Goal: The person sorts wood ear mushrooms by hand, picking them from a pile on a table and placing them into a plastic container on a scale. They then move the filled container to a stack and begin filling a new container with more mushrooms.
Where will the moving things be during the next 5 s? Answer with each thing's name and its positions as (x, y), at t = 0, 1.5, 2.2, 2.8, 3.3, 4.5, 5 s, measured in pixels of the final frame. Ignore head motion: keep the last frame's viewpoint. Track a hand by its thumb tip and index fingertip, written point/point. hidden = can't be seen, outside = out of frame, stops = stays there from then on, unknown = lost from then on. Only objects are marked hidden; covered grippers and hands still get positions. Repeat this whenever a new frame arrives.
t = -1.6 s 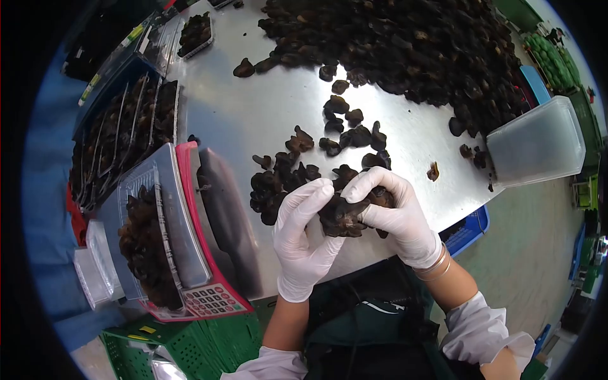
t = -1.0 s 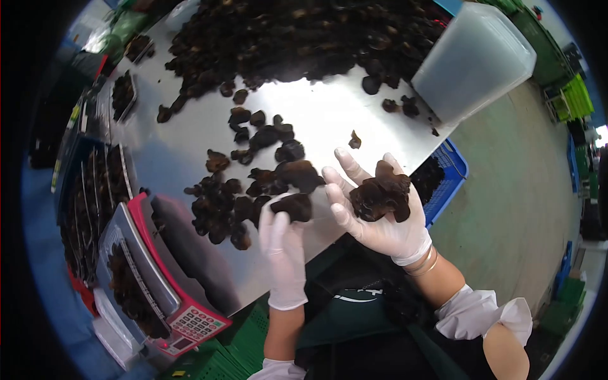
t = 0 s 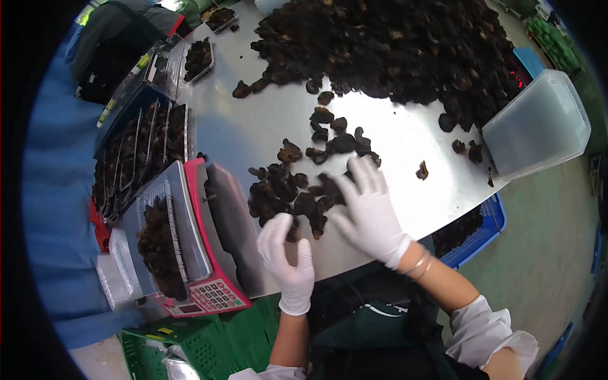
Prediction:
small heap of wood ear mushrooms: (302, 185) (297, 197) (311, 191) (292, 204) (284, 217) stops
large brown wood ear mushroom: (350, 194) (350, 194) (350, 194) (350, 194) (346, 146) (153, 198) (145, 214)
left hand: (307, 239)/(290, 220) (215, 215)/(217, 195) (257, 182)/(272, 166) (263, 225)/(246, 208) (266, 224)/(249, 209) (272, 229)/(249, 208) (272, 229)/(249, 209)
right hand: (336, 219)/(337, 174) (228, 173)/(224, 163) (336, 140)/(328, 123) (320, 233)/(285, 187) (292, 197)/(280, 177) (116, 208)/(130, 197) (125, 188)/(134, 183)

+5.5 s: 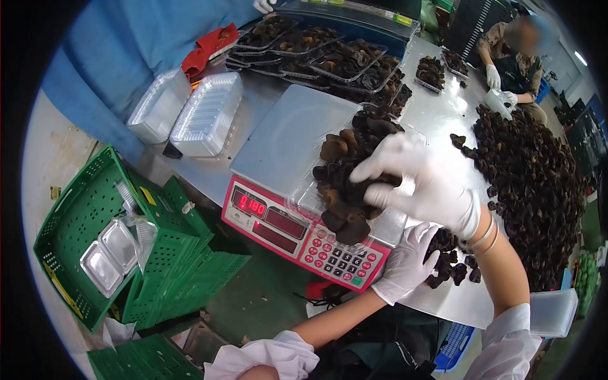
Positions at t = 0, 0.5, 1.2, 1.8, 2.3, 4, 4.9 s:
large brown wood ear mushroom: (375, 163) (370, 201) (464, 217) (467, 217) (437, 209) (354, 198) (333, 207)
right hand: (374, 196)/(366, 178) (395, 189)/(391, 183) (484, 197)/(478, 203) (489, 192)/(481, 200) (456, 181)/(451, 192) (369, 219)/(381, 213) (352, 212)/(335, 192)

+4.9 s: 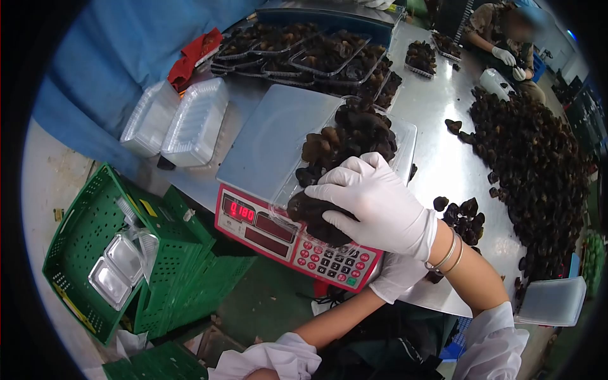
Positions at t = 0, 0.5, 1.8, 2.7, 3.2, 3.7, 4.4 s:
large brown wood ear mushroom: (318, 209) (323, 186) stops
wood ear mushroom with pale stem: hidden hidden (360, 116) (359, 116) (370, 110) (468, 204) (479, 281)
left hand: (436, 255)/(430, 220) (437, 248)/(432, 220) (436, 248)/(433, 217) (435, 247)/(433, 216) (436, 247)/(434, 217) (442, 258)/(435, 224) (483, 301)/(476, 282)
right hand: (336, 214)/(316, 195) (408, 143)/(396, 125) (436, 151)/(421, 147) (373, 109)/(351, 95) (390, 108)/(374, 97) (483, 208)/(478, 194) (478, 299)/(495, 287)

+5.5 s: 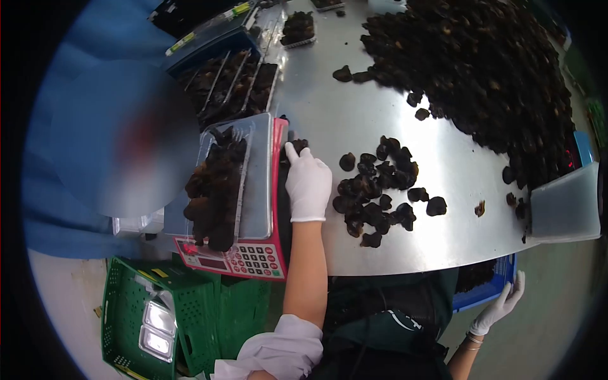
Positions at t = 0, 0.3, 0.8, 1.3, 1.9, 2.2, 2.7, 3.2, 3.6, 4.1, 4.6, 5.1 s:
small dark wood ear mushroom: (298, 146) (332, 149) (362, 189) (216, 116) (227, 134) (227, 134) (227, 134) (227, 134) (227, 134) hidden hidden hidden
small dark wood ear mushroom: (348, 161) (348, 161) (348, 161) (348, 161) (348, 161) (348, 161) (344, 164) (367, 160) (371, 159) (222, 134) (222, 138) hidden
left hand: (315, 163)/(302, 152) (331, 178)/(332, 156) (328, 213)/(339, 192) (322, 203)/(324, 193) (324, 205)/(319, 187) (330, 204)/(325, 187) (325, 203)/(316, 185) (326, 204)/(320, 185) (321, 202)/(317, 188) (325, 204)/(323, 190) stops
right hand: (512, 286)/(521, 274) (498, 266)/(500, 253) (363, 203)/(357, 167) (197, 139)/(186, 127) (307, 129)/(303, 122) (357, 159)/(349, 149) (352, 166)/(333, 147) (365, 167)/(360, 159) (365, 167)/(363, 162) (207, 143)/(201, 136) (261, 117)/(262, 114) (220, 149)/(200, 145)

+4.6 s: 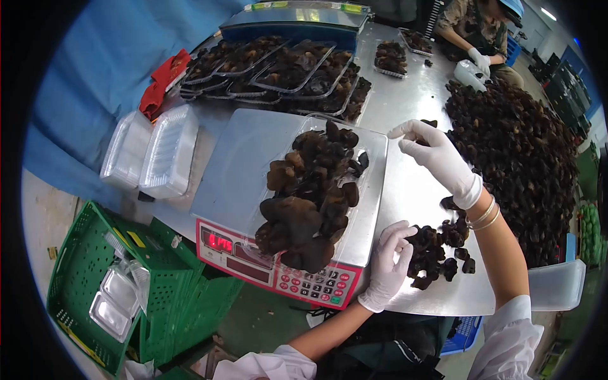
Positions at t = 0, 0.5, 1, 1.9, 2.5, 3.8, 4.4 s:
clear plastic tray: (312, 193) (312, 193) (312, 193) (325, 168) (321, 172) (283, 48) (264, 54)
left hand: (410, 246)/(414, 231) (410, 246)/(414, 232) (417, 324)/(435, 314) (276, 188)/(280, 181) (199, 160)/(205, 154) (250, 52)/(254, 53) (186, 103)/(181, 98)
right hand: (402, 145)/(395, 140) (365, 157)/(341, 139) (434, 217)/(429, 209) (362, 197)/(367, 209) (391, 194)/(397, 214) (304, 47)/(305, 55) (469, 177)/(451, 181)

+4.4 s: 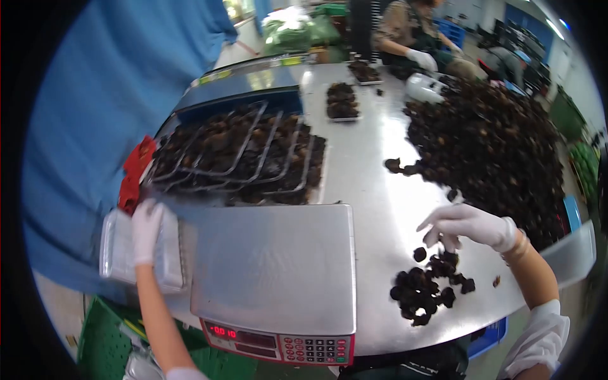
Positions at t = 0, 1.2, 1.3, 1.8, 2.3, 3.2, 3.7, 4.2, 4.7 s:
clear plastic tray: (165, 249) (203, 213) (257, 243) (287, 257) stops
small heap of wood ear mushrooms: (427, 285) (427, 285) (427, 285) (427, 285) (426, 280) (348, 265) (292, 264) stops
small brown wood ear mushroom: hidden hidden hidden hidden hidden (426, 311) (426, 311) (414, 304) hidden
small round wood ear mushroom: hidden (471, 286) (471, 286) (471, 286) (471, 286) (471, 286) (471, 286) (436, 287) (345, 256)
left hand: (159, 207)/(153, 201) (188, 241)/(186, 243) (251, 272)/(244, 266) (427, 328)/(409, 286) (428, 312)/(414, 254) (375, 300)/(346, 247) (300, 312)/(261, 264) (412, 307)/(411, 295) (282, 313)/(268, 292)
right hand: (438, 225)/(421, 232) (516, 304)/(507, 303) (514, 302)/(506, 297) (456, 296)/(457, 266) (440, 263)/(430, 237) (383, 285)/(356, 250) (351, 240)/(312, 210) (437, 298)/(434, 289) (332, 259)/(319, 236)

